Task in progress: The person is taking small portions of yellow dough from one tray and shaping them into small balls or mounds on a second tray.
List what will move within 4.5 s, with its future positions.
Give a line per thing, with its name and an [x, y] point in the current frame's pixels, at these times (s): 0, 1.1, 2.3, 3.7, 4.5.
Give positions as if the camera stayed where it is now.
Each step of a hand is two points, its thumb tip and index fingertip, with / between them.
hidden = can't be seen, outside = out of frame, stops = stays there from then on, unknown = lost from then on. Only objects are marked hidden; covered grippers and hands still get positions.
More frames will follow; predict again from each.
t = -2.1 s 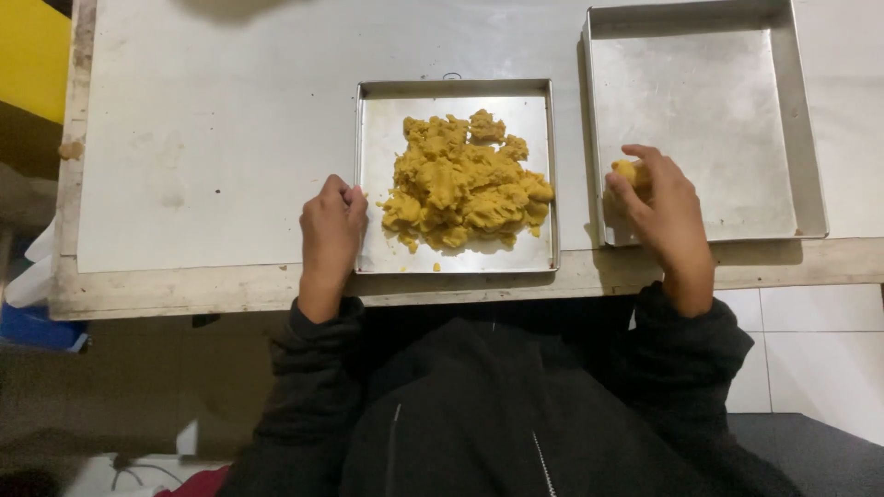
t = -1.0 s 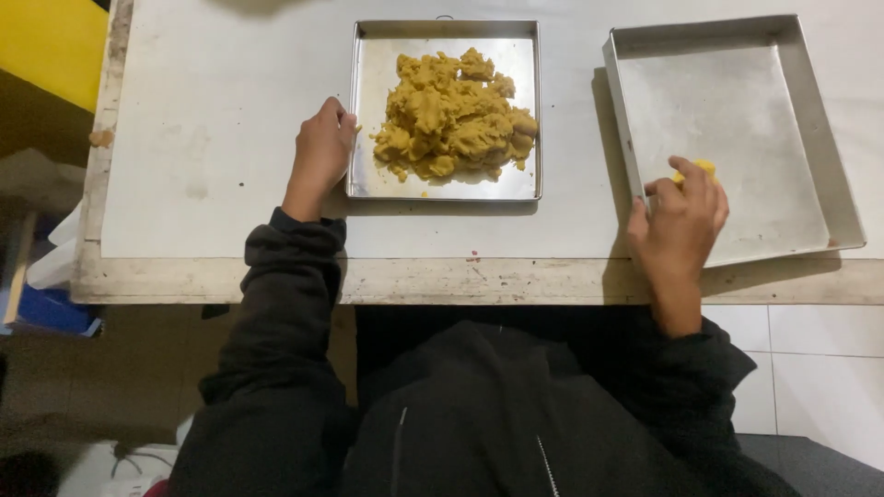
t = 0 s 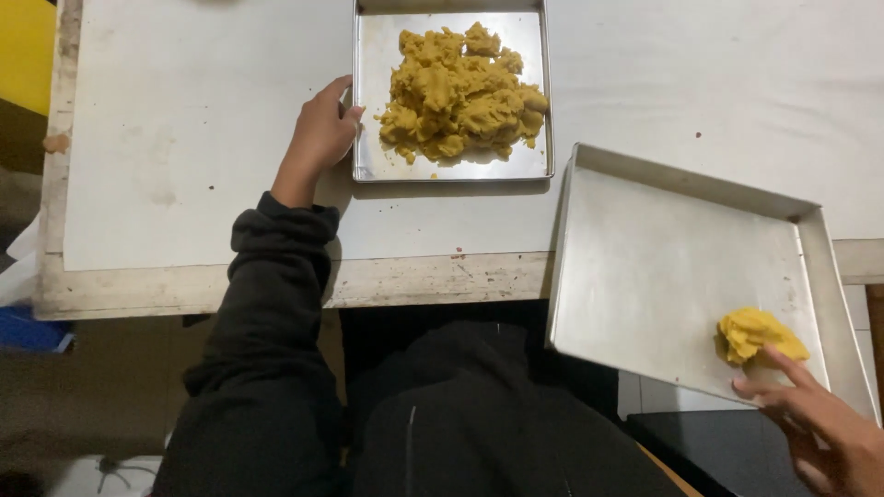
small square metal tray heaped with yellow dough: [452, 88] [462, 81] [468, 73] [500, 67] [500, 67]
large rectangular metal tray: [702, 287] [468, 272] [471, 271] [402, 125] [385, 103]
palm-sized lump of yellow dough: [758, 338] [758, 338] [758, 338] [758, 338] [451, 139]
left hand: [359, 109]/[356, 79] [377, 122]/[364, 90] [361, 164]/[363, 166] [320, 62]/[310, 55] [404, 100]/[408, 94]
right hand: [778, 414]/[751, 407] [529, 374]/[519, 369] [562, 117]/[570, 96] unknown

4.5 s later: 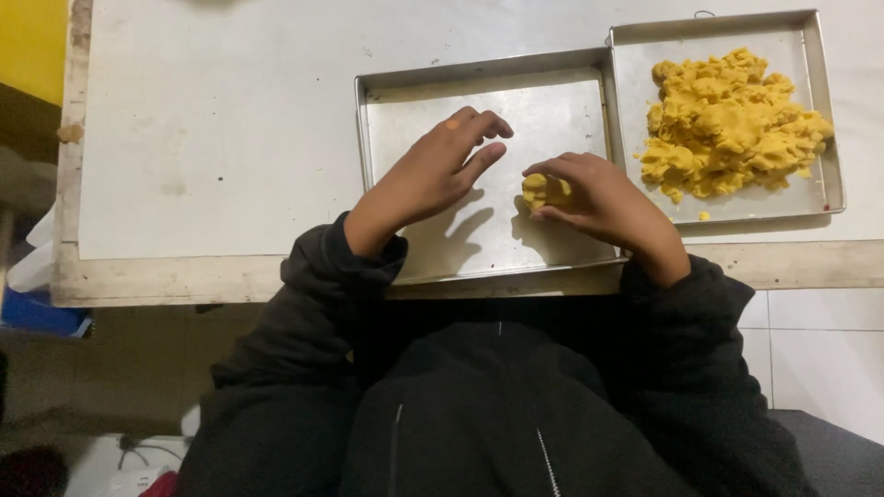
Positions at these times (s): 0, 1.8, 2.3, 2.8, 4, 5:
palm-sized lump of yellow dough: [548, 191] [545, 192] [545, 192] [545, 192] [502, 159] [499, 245]
left hand: [503, 148]/[503, 136] [661, 329]/[685, 298] [699, 390]/[747, 369] [644, 394]/[702, 374] [516, 178]/[506, 121] [490, 139]/[514, 146]

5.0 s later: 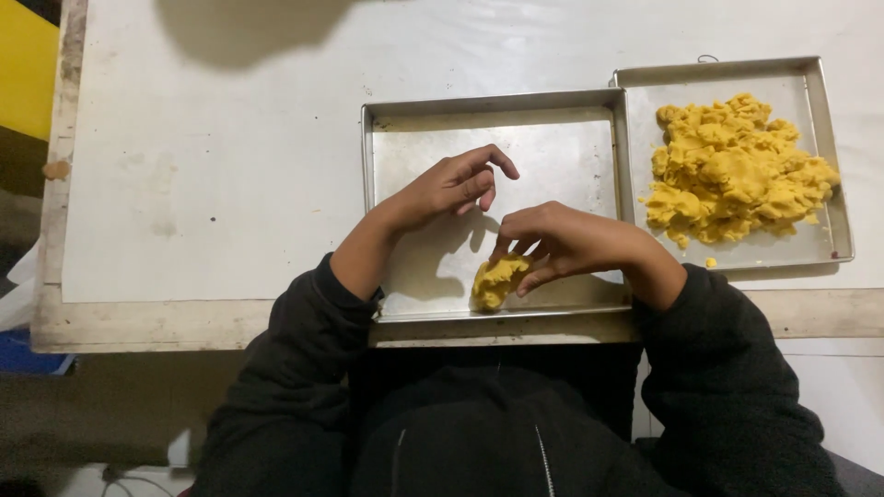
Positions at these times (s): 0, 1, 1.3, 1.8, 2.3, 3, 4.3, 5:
small piece of yellow dough: hidden [550, 192] [548, 164] [512, 152] [514, 209] [522, 144] [518, 140] [510, 133]
left hand: [492, 172]/[515, 176] [494, 155]/[491, 143] [504, 197]/[510, 135] [446, 118]/[462, 99] [440, 115]/[454, 96] [504, 127]/[517, 114] [511, 137]/[511, 123] [523, 132]/[518, 114]
right hand: [515, 292]/[492, 263] [534, 221]/[520, 193] [528, 180]/[515, 153] [504, 160]/[484, 151] [513, 222]/[497, 215] [523, 139]/[506, 122] [506, 161]/[500, 124] [513, 142]/[509, 119]

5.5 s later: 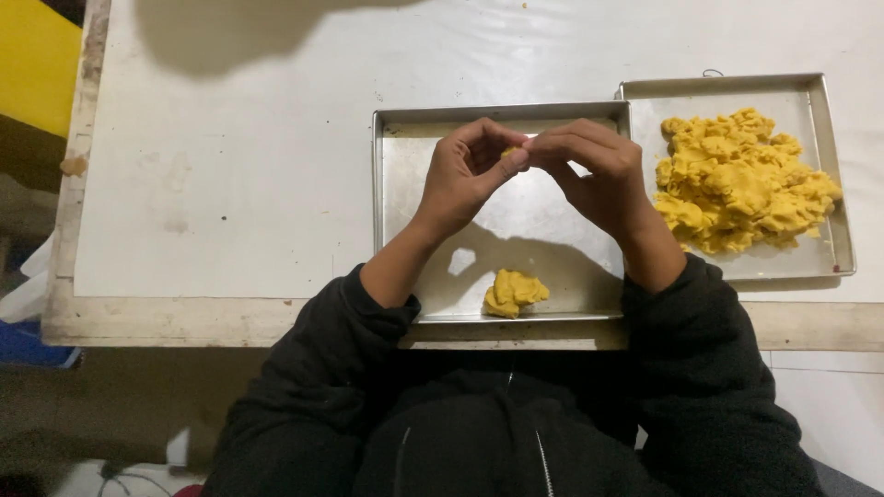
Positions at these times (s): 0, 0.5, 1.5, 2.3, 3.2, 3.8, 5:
small piece of yellow dough: [519, 155] [525, 161] [543, 142] [523, 160] [524, 165] [531, 123] [550, 110]
left hand: [532, 155]/[529, 138] [526, 159]/[523, 149] [541, 243]/[541, 233] [530, 268]/[530, 263] [522, 268]/[521, 257] [533, 236]/[527, 238] [520, 166]/[507, 156]
right hand: [525, 149]/[522, 153] [525, 154]/[521, 157] [536, 142]/[528, 134] [515, 172]/[508, 152] [515, 170]/[509, 160] [528, 140]/[521, 107] [544, 126]/[539, 88]

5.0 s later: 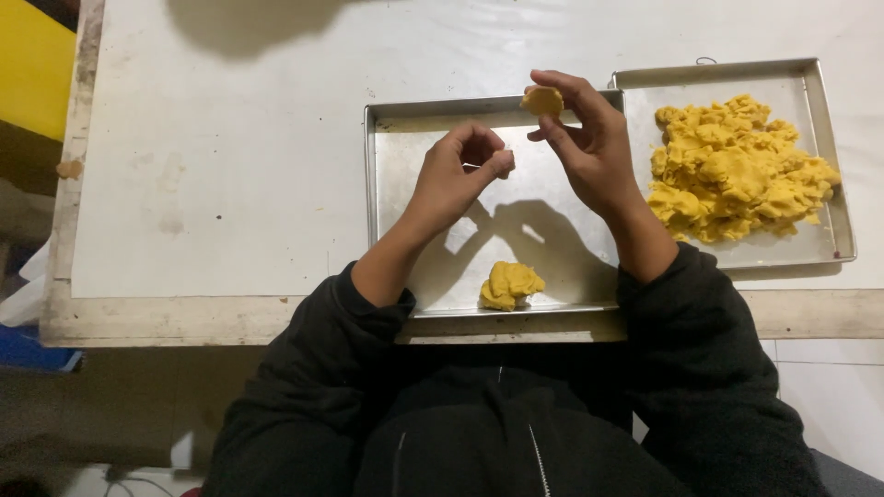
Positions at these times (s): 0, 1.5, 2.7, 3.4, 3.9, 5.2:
small piece of yellow dough: [543, 101] [505, 146] [484, 120] [483, 116] [491, 126] [494, 134]
tiny scrap of yellow dough: hidden [515, 234] [515, 234] [504, 221] [512, 217] [495, 216]
left hand: [515, 158]/[502, 149] [516, 148]/[518, 139] [479, 120]/[482, 112] [482, 115]/[488, 101] [486, 120]/[496, 104] [488, 123]/[498, 112]
right hand: [538, 118]/[532, 79] [521, 147]/[521, 136] [523, 253]/[503, 238] [508, 221]/[487, 224] [514, 226]/[500, 219] [520, 142]/[511, 134]

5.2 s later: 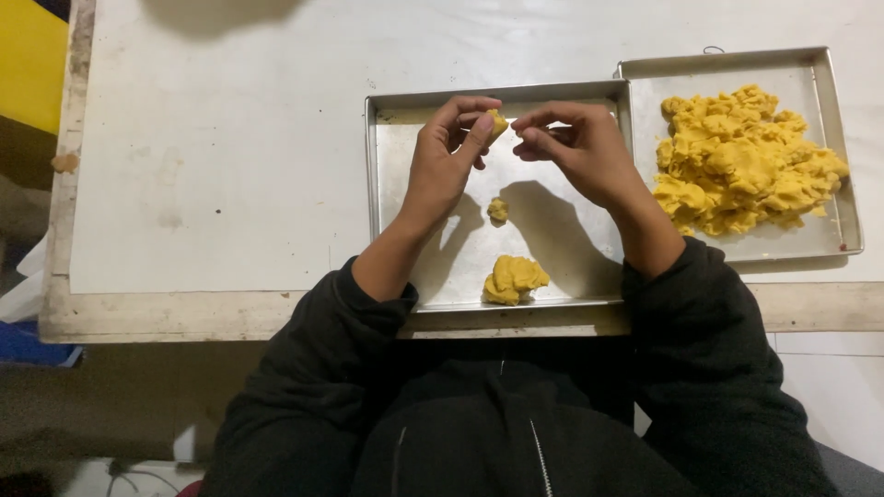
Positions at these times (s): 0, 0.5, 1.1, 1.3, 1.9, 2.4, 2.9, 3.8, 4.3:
small piece of yellow dough: [495, 126] [508, 127] [508, 126] [507, 138] [511, 128] [501, 133] [474, 104] [506, 139] [554, 102]
left hand: [489, 115]/[498, 103] [510, 135]/[514, 109] [507, 125]/[508, 114] [514, 136]/[509, 121] [511, 129]/[503, 109] [525, 147]/[513, 115] [473, 105]/[480, 84] [521, 145]/[517, 126] [533, 195]/[527, 157]
right hand: [521, 134]/[511, 126] [525, 132]/[519, 105] [505, 156]/[503, 120] [502, 153]/[497, 121] [515, 132]/[511, 112] [516, 131]/[513, 127] [501, 198]/[497, 200] [509, 144]/[510, 141] [546, 108]/[538, 93]

